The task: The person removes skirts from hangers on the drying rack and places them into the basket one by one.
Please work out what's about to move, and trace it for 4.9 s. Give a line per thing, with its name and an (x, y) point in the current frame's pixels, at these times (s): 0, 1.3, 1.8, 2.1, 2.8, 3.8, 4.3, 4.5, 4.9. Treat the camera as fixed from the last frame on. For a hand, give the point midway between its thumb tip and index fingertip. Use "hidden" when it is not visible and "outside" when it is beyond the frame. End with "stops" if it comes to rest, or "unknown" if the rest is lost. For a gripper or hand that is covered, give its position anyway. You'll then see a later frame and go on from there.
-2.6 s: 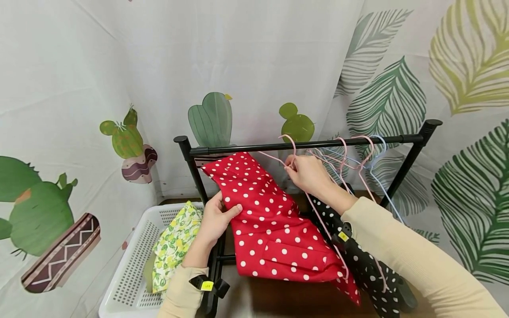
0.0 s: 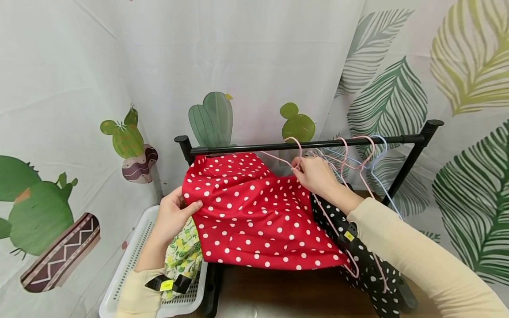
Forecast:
red polka-dot skirt: (256, 216) (254, 217) (255, 215) (256, 214) (256, 214) (251, 213) (243, 211) (237, 208) (236, 223)
left hand: (201, 195) (186, 192) (189, 198) (190, 197) (190, 196) (181, 186) (174, 183) stops

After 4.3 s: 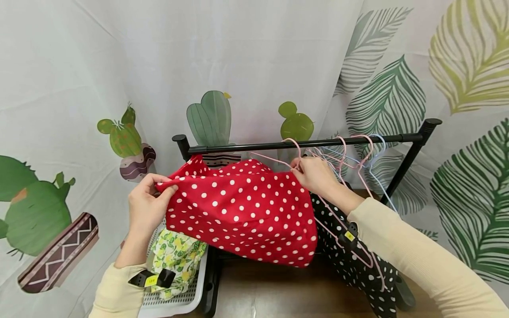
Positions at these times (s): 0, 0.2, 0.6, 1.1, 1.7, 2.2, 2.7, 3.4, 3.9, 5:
red polka-dot skirt: (242, 210) (236, 208) (234, 223) (212, 230) (199, 219) (182, 207) (164, 200) (138, 190) (144, 214) (159, 229)
left hand: (172, 183) (172, 182) (171, 180) (162, 179) (138, 171) (114, 167) (93, 156) (63, 146) (84, 157) (118, 183)

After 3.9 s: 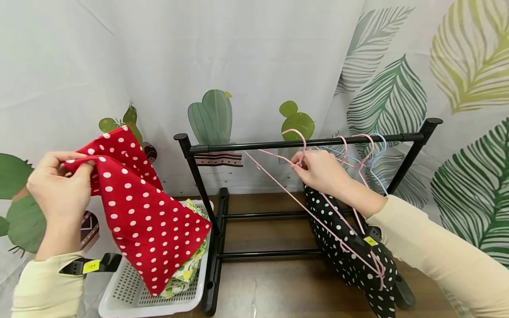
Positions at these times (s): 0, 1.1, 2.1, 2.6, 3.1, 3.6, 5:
red polka-dot skirt: (145, 212) (156, 230) (162, 248) (163, 255) (166, 259) stops
pink wire hanger: (305, 178) (308, 175) (314, 175) (316, 175) (325, 173) (340, 172) (365, 172)
left hand: (86, 155) (119, 182) (129, 222) (138, 232) (146, 245) (146, 259) (151, 236)
right hand: (294, 166) (297, 161) (305, 161) (307, 164) (324, 166) (335, 160) (366, 162)

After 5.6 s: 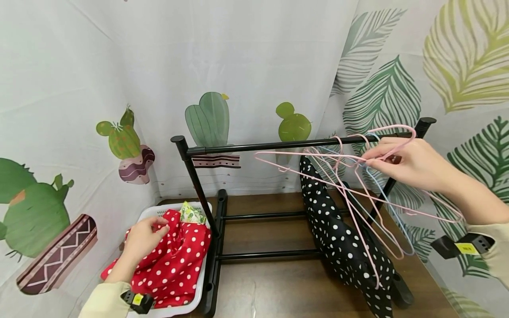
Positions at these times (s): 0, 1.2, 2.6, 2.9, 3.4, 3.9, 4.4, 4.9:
pink wire hanger: (367, 171) (383, 172) (407, 174) (414, 175) (428, 179) (439, 184) (448, 188) (450, 193)
left hand: (167, 227) (170, 217) (185, 217) (189, 218) (196, 218) (205, 217) (210, 218) (212, 218)
right hand: (369, 162) (395, 167) (434, 172) (442, 174) (460, 178) (478, 188) (487, 199) (487, 208)

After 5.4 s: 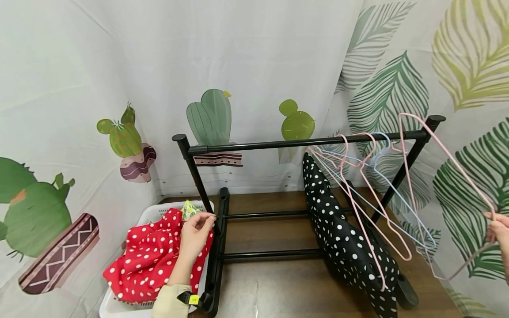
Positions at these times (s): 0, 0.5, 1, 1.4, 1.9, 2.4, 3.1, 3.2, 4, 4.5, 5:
pink wire hanger: (455, 201) (445, 211) (441, 216) (438, 219) (429, 213) (424, 207) (419, 198) (419, 196) (408, 183) (406, 178) (398, 171)
left hand: (215, 218) (215, 218) (216, 218) (217, 219) (217, 221) (223, 222) (233, 227) (234, 228) (235, 231) (236, 232) (240, 235)
right hand: (490, 218) (481, 225) (477, 232) (470, 231) (459, 217) (443, 205) (429, 192) (428, 190) (411, 172) (408, 166) (400, 164)

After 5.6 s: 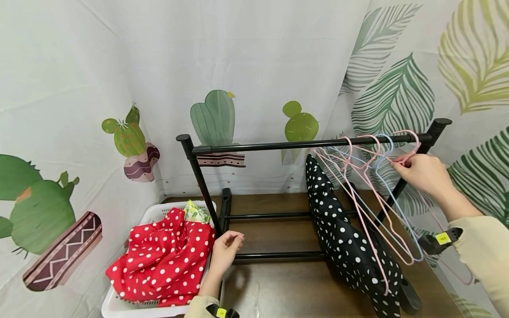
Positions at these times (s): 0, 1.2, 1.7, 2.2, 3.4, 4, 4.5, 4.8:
pink wire hanger: (397, 173) (393, 176) (393, 176) (400, 162) stops
left hand: (243, 239) (248, 240) (250, 239) (249, 239) (251, 237) (253, 236) (257, 234) (258, 235)
right hand: (400, 169) (393, 173) (390, 168) (398, 165) (379, 169) (360, 169) (349, 169) (347, 171)

